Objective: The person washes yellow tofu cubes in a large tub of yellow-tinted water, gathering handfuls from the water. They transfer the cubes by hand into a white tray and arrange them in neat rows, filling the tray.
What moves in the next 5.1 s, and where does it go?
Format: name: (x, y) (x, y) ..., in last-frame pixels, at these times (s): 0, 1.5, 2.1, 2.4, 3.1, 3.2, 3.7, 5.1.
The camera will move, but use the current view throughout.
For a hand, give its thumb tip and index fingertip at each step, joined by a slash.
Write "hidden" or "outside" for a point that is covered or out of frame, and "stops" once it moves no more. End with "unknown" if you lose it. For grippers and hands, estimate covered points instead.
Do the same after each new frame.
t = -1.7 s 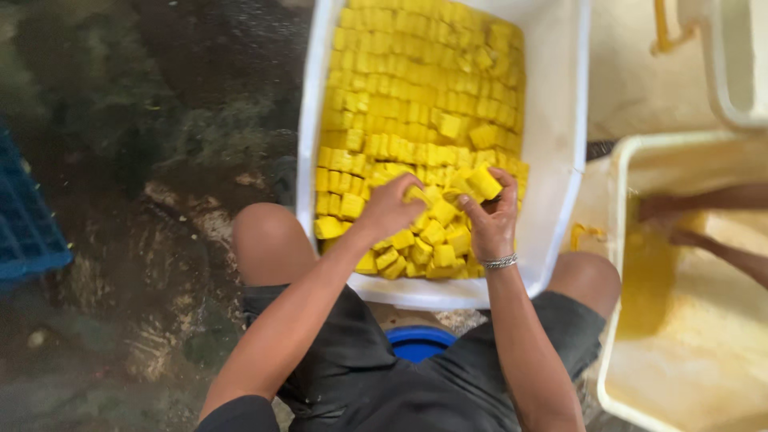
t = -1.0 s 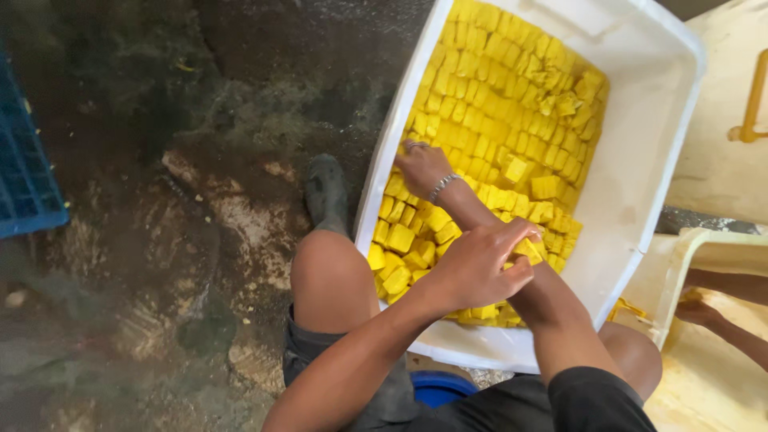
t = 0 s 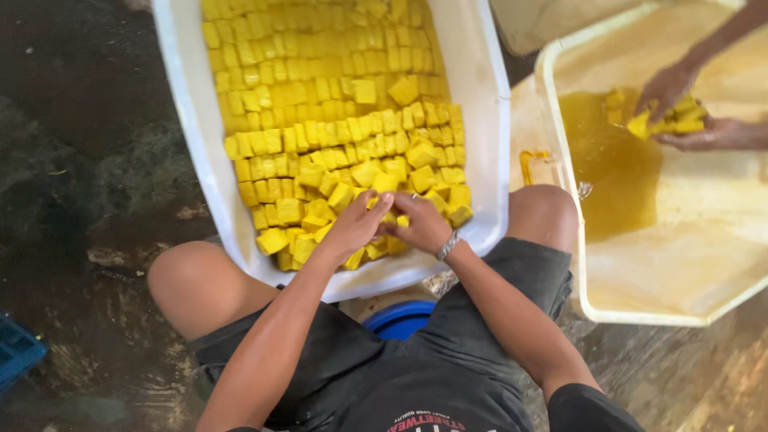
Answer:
handful of yellow tofu cubes: hidden hidden (393, 141) (360, 151) (451, 179) (445, 174) (381, 153) (416, 102)
left hand: (387, 198)/(377, 193) (323, 192)/(311, 173) (340, 160)/(340, 141) (334, 151)/(349, 143) (340, 187)/(332, 160) (344, 183)/(333, 159) (350, 157)/(359, 151) (401, 112)/(403, 94)
right hand: (386, 215)/(392, 185) (403, 181)/(412, 144) (386, 161)/(408, 128) (351, 168)/(370, 134) (435, 197)/(466, 160) (429, 195)/(455, 161) (366, 179)/(398, 140) (439, 119)/(406, 109)

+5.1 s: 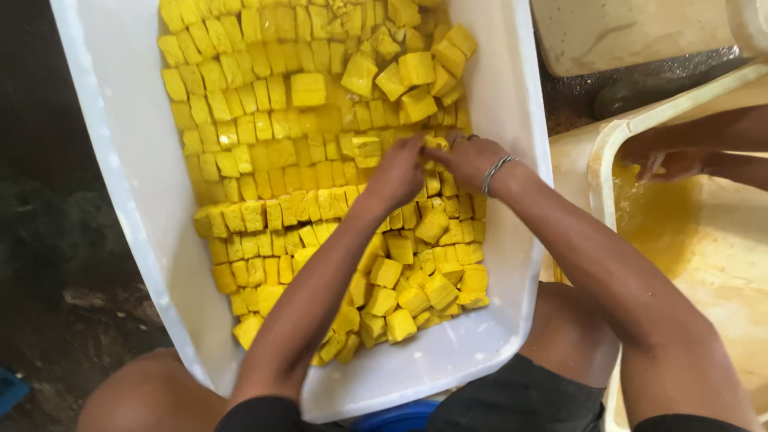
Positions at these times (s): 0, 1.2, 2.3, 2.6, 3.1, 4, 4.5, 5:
handful of yellow tofu cubes: (434, 145) (371, 150) hidden hidden hidden hidden hidden hidden
yellow tofu cube: hidden hidden hidden hidden hidden (339, 286) (334, 190) (375, 159)
handful of yellow tofu cubes: hidden hidden (433, 201) (460, 237) (440, 248) (399, 226) (377, 145) (390, 161)
left hand: (416, 159)/(419, 136) (386, 184)/(383, 173) (325, 249)/(314, 235) (329, 270)/(316, 245) (341, 320)/(335, 292) (336, 292)/(336, 266) (339, 191)/(332, 176) (378, 173)/(364, 158)
right hand: (461, 165)/(422, 150) (388, 148)/(377, 137) (429, 214)/(434, 190) (450, 252)/(463, 230) (438, 269)/(446, 237) (397, 246)/(405, 209) (398, 157)/(376, 143) (406, 168)/(384, 142)

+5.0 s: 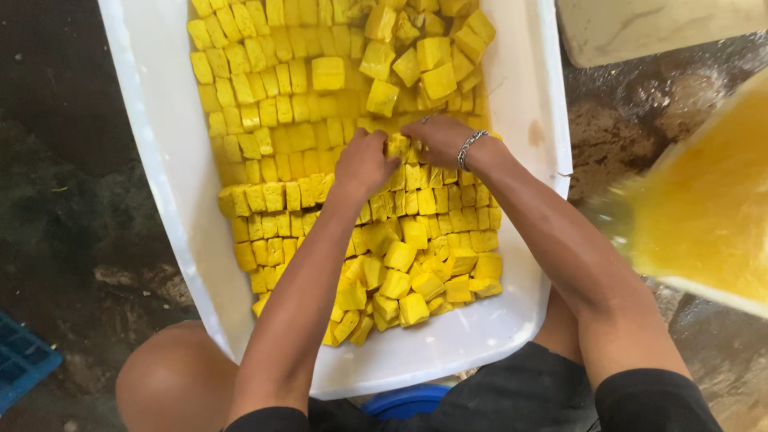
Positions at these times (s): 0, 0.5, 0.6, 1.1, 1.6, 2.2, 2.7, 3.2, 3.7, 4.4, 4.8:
yellow tofu cube: (328, 73) (328, 73) (328, 73) (328, 73) (331, 68) (309, 99) (271, 145) (299, 150) hidden hidden hidden
yellow tofu cube: (382, 98) (382, 98) (382, 98) (382, 98) (382, 98) (382, 98) (366, 55) (344, 72) (334, 152) hidden hidden
yellow tofu cube: (394, 146) (379, 153) (378, 144) hidden hidden hidden hidden hidden hidden hidden hidden
yellow tofu cube: (377, 60) (377, 60) (377, 60) (377, 60) (377, 60) (377, 60) (377, 60) (377, 60) (377, 60) (377, 60) (384, 15)
handful of yellow tofu cubes: hidden hidden hidden hidden hidden hidden hidden hidden (431, 62) (417, 67) (412, 42)
left hand: (396, 160)/(383, 146) (381, 165)/(378, 140) (375, 157)/(375, 139) (376, 153)/(367, 143) (336, 90)/(334, 58) (317, 115)/(302, 103) (287, 156)/(271, 138) (314, 156)/(308, 141) (334, 162)/(330, 143) (340, 155)/(337, 141) (394, 50)/(384, 8)
right hand: (424, 156)/(402, 131) (405, 164)/(392, 141) (393, 159)/(389, 133) (438, 103)/(422, 87) (385, 110)/(381, 96) (387, 123)/(381, 108) (381, 85)/(373, 62) (362, 109)/(351, 81) (356, 169)/(341, 143) (445, 67)/(423, 43) (412, 84)/(414, 51)

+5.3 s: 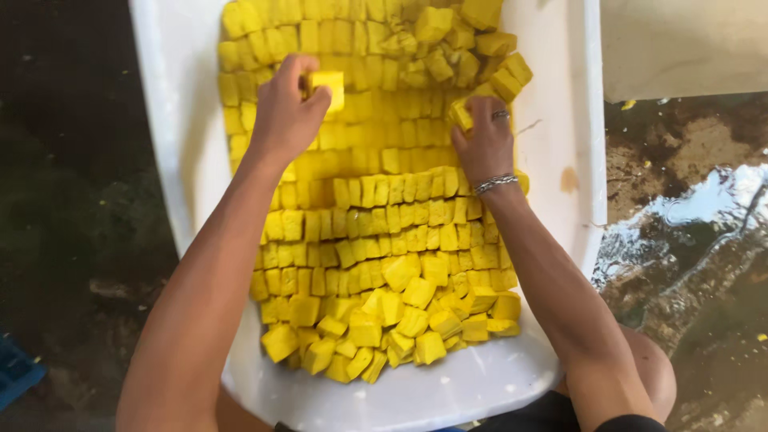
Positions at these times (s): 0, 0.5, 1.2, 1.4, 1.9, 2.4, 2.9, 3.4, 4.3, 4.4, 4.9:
yellow tofu cube: (325, 90) (303, 167) hidden hidden hidden hidden hidden hidden hidden hidden hidden
handful of yellow tofu cubes: (470, 109) (470, 106) (298, 162) (317, 179) hidden hidden hidden hidden hidden hidden hidden
yellow tofu cube: (433, 24) (433, 24) (433, 24) (433, 24) (433, 24) (433, 24) (437, 33) (350, 103) hidden hidden hidden
left hand: (329, 90)/(317, 67) (305, 160)/(303, 138) (259, 130)/(266, 135) (296, 154)/(294, 174) (316, 172)/(308, 196) (340, 30)/(336, 30) (418, 46)/(421, 21) (331, 95)/(337, 77) (196, 116)/(176, 93) (177, 124)/(172, 102) (261, 144)/(259, 142)
right hand: (459, 124)/(474, 101) (457, 125)/(479, 93) (307, 191)/(295, 146) (332, 198)/(313, 188) (347, 172)/(344, 153) (495, 92)/(492, 71) (437, 143)/(432, 112) (431, 146)/(429, 126) (278, 177)/(254, 136) (283, 189)/(248, 163) (275, 183)/(277, 178)

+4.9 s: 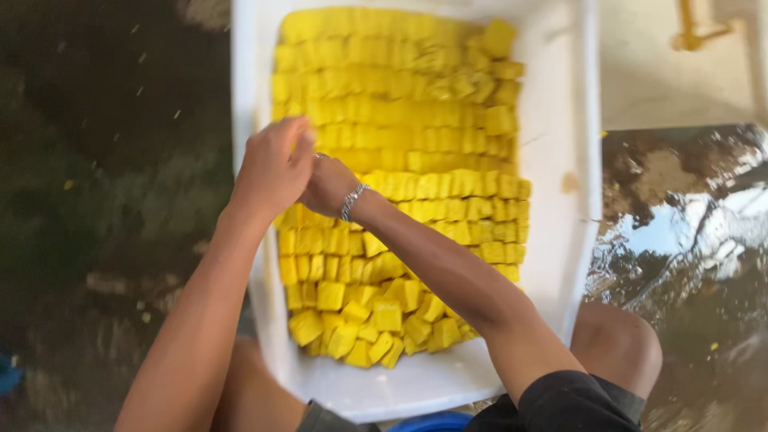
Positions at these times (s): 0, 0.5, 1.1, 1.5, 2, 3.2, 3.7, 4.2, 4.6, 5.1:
yellow tofu cube: (499, 120) (481, 120) (507, 198) (524, 177) (505, 141) (516, 142) (533, 139) (490, 162) hidden hidden
yellow tofu cube: hidden hidden hidden (467, 133) (477, 137) (485, 147) (497, 150) hidden hidden hidden
yellow tofu cube: hidden hidden hidden hidden hidden (494, 74) (481, 76) (473, 158) (482, 171) (486, 163)
yellow tofu cube: hidden (506, 95) (506, 95) (506, 95) (506, 95) (506, 95) (506, 95) (506, 95) (506, 95) (530, 117)
left hand: (307, 136)/(303, 136) (315, 183)/(289, 193) (484, 147)/(488, 127) (466, 138)/(469, 120) (472, 133)/(471, 130) (479, 120)/(464, 108) (469, 87)/(461, 77) (471, 171)/(462, 151) (469, 185)/(467, 167) (465, 87)/(462, 89)
right hand: (300, 179)/(301, 176) (479, 135)/(488, 121) (486, 204)/(493, 201) (495, 185)/(508, 190) (475, 154)/(492, 143) (477, 151)/(500, 135) (485, 152)/(513, 132) (487, 183)/(471, 173) (479, 185)/(484, 180) (484, 111)/(487, 93)

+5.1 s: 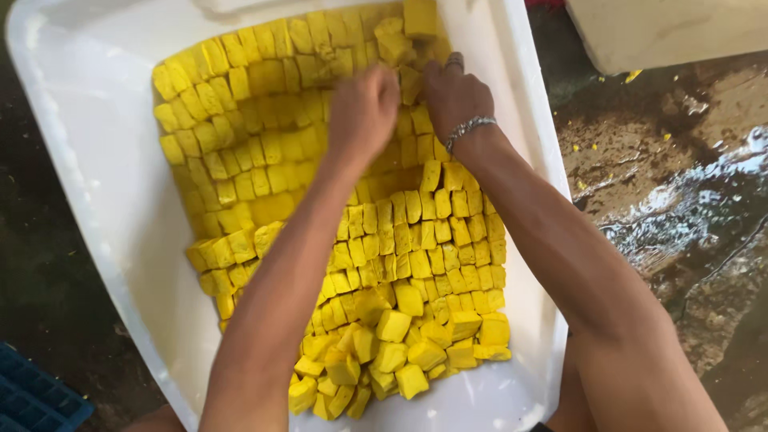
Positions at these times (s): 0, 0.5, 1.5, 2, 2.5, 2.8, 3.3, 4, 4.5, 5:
yellow tofu cube: (469, 110) (500, 148) (415, 150) (404, 166) hidden hidden hidden hidden hidden hidden
yellow tofu cube: (420, 16) (448, 37) hidden hidden hidden hidden hidden hidden hidden hidden
handful of yellow tofu cubes: hidden hidden hidden hidden hidden hidden (415, 335) (407, 275) (437, 292) (403, 302)
yellow tofu cube: hidden hidden hidden hidden hidden hidden (335, 336) (309, 349) (325, 323) (339, 331)
left hand: (397, 78)/(397, 80) (459, 32)/(438, 24) (409, 200)/(403, 192) (406, 177)/(394, 172) (353, 223)/(344, 208) (347, 334)/(344, 309) (340, 353)/(327, 327) (305, 357)/(300, 343) (340, 345)/(330, 328) (342, 339)/(328, 317)
right hand: (441, 94)/(441, 70) (488, 172)/(501, 128) (429, 171)/(420, 163) (408, 182)/(396, 154) (465, 294)/(454, 282) (475, 312)/(470, 294) (429, 348)/(415, 338) (409, 295)/(410, 268) (438, 305)/(444, 281) (406, 322)/(407, 294)

